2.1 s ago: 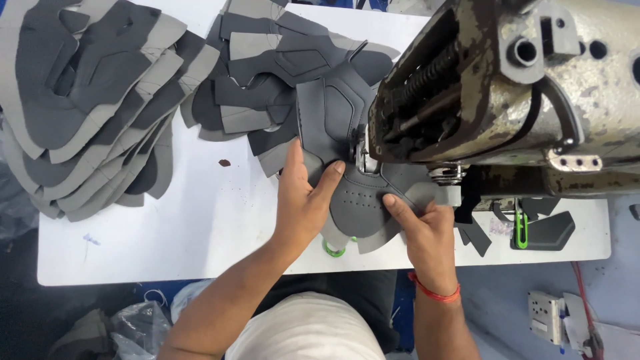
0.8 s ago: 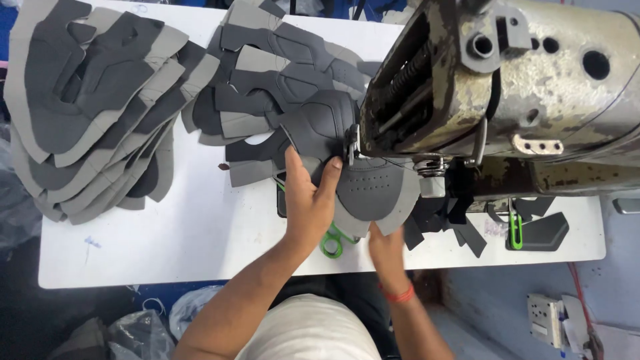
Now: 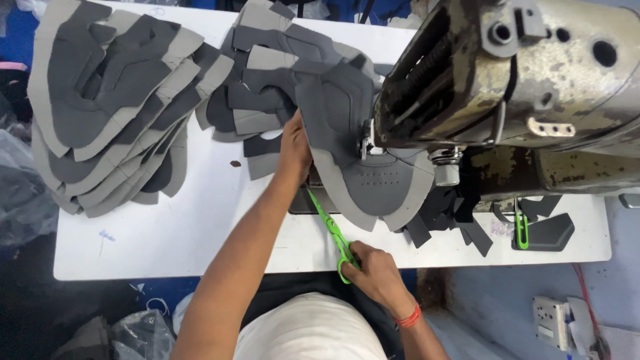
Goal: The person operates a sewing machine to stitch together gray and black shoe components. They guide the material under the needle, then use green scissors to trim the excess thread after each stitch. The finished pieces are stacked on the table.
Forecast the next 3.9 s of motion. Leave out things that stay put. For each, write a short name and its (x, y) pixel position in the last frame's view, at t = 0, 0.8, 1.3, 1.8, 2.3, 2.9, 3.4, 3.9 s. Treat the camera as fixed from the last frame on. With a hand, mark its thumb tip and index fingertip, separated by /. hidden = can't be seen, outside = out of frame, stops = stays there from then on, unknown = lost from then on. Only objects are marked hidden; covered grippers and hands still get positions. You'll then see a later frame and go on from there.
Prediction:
green scissors: (335, 234) (334, 234) (329, 285) (305, 249) (333, 250) (350, 227) (354, 234) (354, 234)
gray and black shoe upper: (360, 155) (363, 152) (354, 166) (354, 166) (354, 166) (354, 166) (326, 155) (325, 154)
gray and black shoe upper: (280, 90) (320, 67) (240, 182) (223, 184) (247, 141) (244, 45) (273, 80) (273, 80)
left hand: (318, 120)/(325, 110) (336, 87)/(341, 59) (240, 206)/(246, 180) (215, 213)/(204, 183) (202, 196)/(189, 182) (207, 85)/(207, 106) (345, 167)/(345, 160) (344, 171)/(346, 168)
right hand: (344, 263)/(358, 262) (345, 265)/(356, 264) (327, 324)/(340, 313) (303, 286)/(309, 288) (331, 284)/(335, 281) (340, 263)/(357, 231) (398, 205)/(413, 177) (405, 193)/(405, 189)

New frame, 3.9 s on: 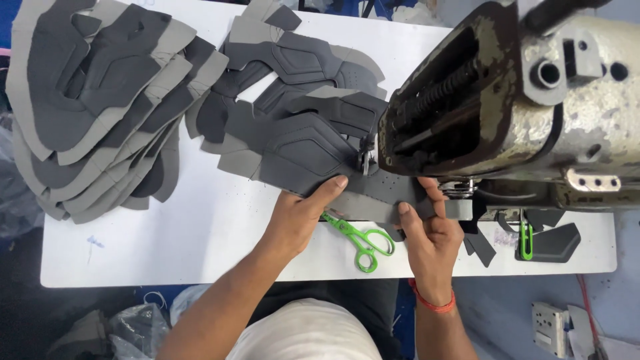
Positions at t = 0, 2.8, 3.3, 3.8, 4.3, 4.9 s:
gray and black shoe upper: (320, 160) (307, 140) stops
gray and black shoe upper: (90, 78) (90, 78) (90, 78) (90, 78) (70, 58) (30, 109)
small black fabric strip: hidden hidden (408, 234) (408, 234) (397, 251) (252, 305)
left hand: (341, 182)/(342, 177) outside unknown
right hand: (406, 206)/(406, 200) (392, 252)/(399, 245) (392, 256)/(397, 247) (399, 256)/(404, 246) (395, 277)/(397, 269) (289, 315)/(280, 306)

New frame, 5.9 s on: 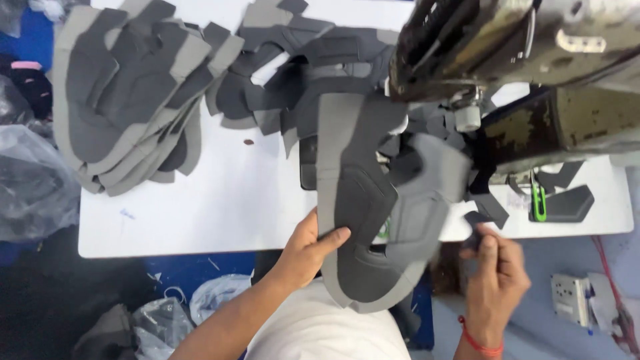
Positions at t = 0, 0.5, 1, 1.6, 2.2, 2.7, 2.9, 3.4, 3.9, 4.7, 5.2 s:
gray and black shoe upper: (380, 205) (374, 205) (371, 201) (363, 201) (361, 205) (359, 207) (361, 205) (394, 198) stops
small black fabric strip: (476, 228) (365, 220) (353, 212) hidden hidden hidden hidden hidden hidden hidden hidden
left hand: (347, 233)/(350, 205) (336, 222)/(349, 213) (337, 225)/(347, 213) (333, 234)/(334, 207) (331, 226)/(329, 204) (336, 234)/(339, 219) (350, 248)/(353, 237) (366, 236)/(364, 226) (364, 227)/(362, 219) (366, 227)/(365, 220) (368, 231)/(368, 223)
right hand: (483, 246)/(482, 241) (376, 253)/(379, 232) (356, 251)/(359, 231) (392, 236)/(386, 210) (374, 243)/(373, 209) (367, 249)/(374, 217) (372, 251)/(380, 220) (428, 241)/(431, 218) (432, 235)/(435, 214) (433, 234)/(438, 211) (438, 225)/(451, 203)

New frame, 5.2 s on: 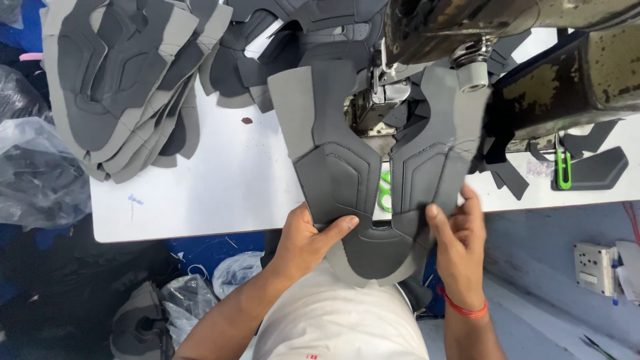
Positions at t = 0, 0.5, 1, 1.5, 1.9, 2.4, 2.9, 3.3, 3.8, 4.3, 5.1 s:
gray and black shoe upper: (380, 185) (362, 185) (388, 196) (399, 190) (403, 188) (399, 177) (395, 167) (376, 145) (387, 116) (389, 108) (390, 92)
left hand: (353, 220)/(353, 212) (355, 226)/(358, 213) (377, 248)/(376, 235) (380, 209)/(371, 197) (375, 181)/(348, 196) (373, 164)/(361, 178) (370, 155)/(346, 173) (362, 120)/(341, 137) (368, 80)/(360, 100) (369, 84)/(365, 85) (367, 120)/(353, 89)
right hand: (433, 208)/(448, 182) (384, 226)/(379, 205) (397, 249)/(403, 239) (406, 240)/(415, 231) (407, 241)/(415, 234) (402, 237)/(411, 231) (398, 230)/(408, 225) (376, 204)/(389, 200) (402, 164)/(432, 111) (404, 155)/(434, 101) (411, 133)/(438, 84)

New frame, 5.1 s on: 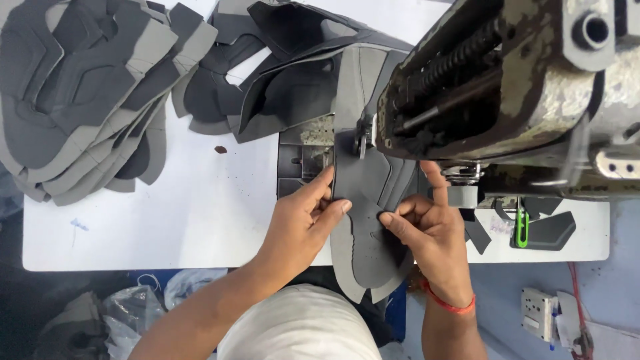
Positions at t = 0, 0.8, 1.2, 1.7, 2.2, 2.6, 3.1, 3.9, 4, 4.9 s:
gray and black shoe upper: (372, 175) (371, 150) (352, 171) (346, 166) (335, 179) (336, 177) (345, 157) (351, 157) (355, 160) (358, 160)
left hand: (347, 207)/(336, 168) (346, 166)/(335, 131) (351, 143)/(372, 121) (349, 174)/(351, 126) (342, 178)/(356, 127) (343, 167)/(361, 125) (350, 136)/(362, 97) (340, 145)/(342, 115) (340, 152)/(338, 120) (346, 156)/(318, 123)
right hand: (388, 216)/(418, 169) (384, 185)/(395, 189) (365, 186)/(384, 148) (365, 180)/(384, 146) (377, 174)/(378, 151) (375, 169)/(381, 150) (398, 191)/(391, 197) (409, 192)/(405, 182) (419, 180)/(416, 173) (412, 183)/(412, 177)

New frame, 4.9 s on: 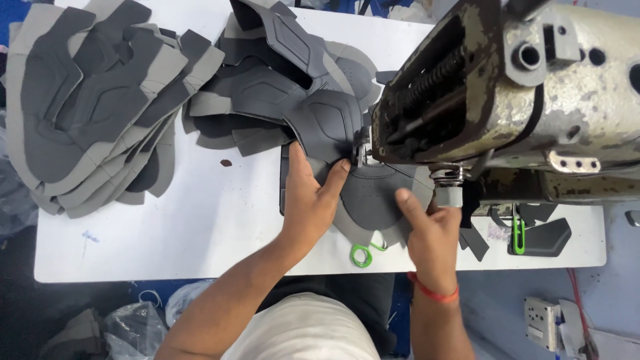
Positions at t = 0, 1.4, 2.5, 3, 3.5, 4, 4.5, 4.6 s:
green scissors: (362, 253) (347, 242) (279, 259) (269, 252) (277, 251) (326, 219) (338, 218) (338, 218)
gray and black shoe upper: (275, 80) (270, 65) (237, 153) (245, 150) (261, 143) (286, 67) stops
left hand: (347, 161)/(321, 132) (306, 102)/(316, 108) (242, 216)/(204, 162) (238, 215)/(199, 162) (235, 208)/(217, 165) (194, 90)/(176, 68) (324, 121)/(335, 141) (332, 133)/(334, 138)
right hand: (408, 186)/(408, 182) (361, 271)/(371, 264) (285, 299)/(309, 280) (275, 287)/(308, 266) (299, 274)/(315, 268) (351, 244)/(360, 224) (380, 246)/(436, 208) (375, 237)/(423, 194)

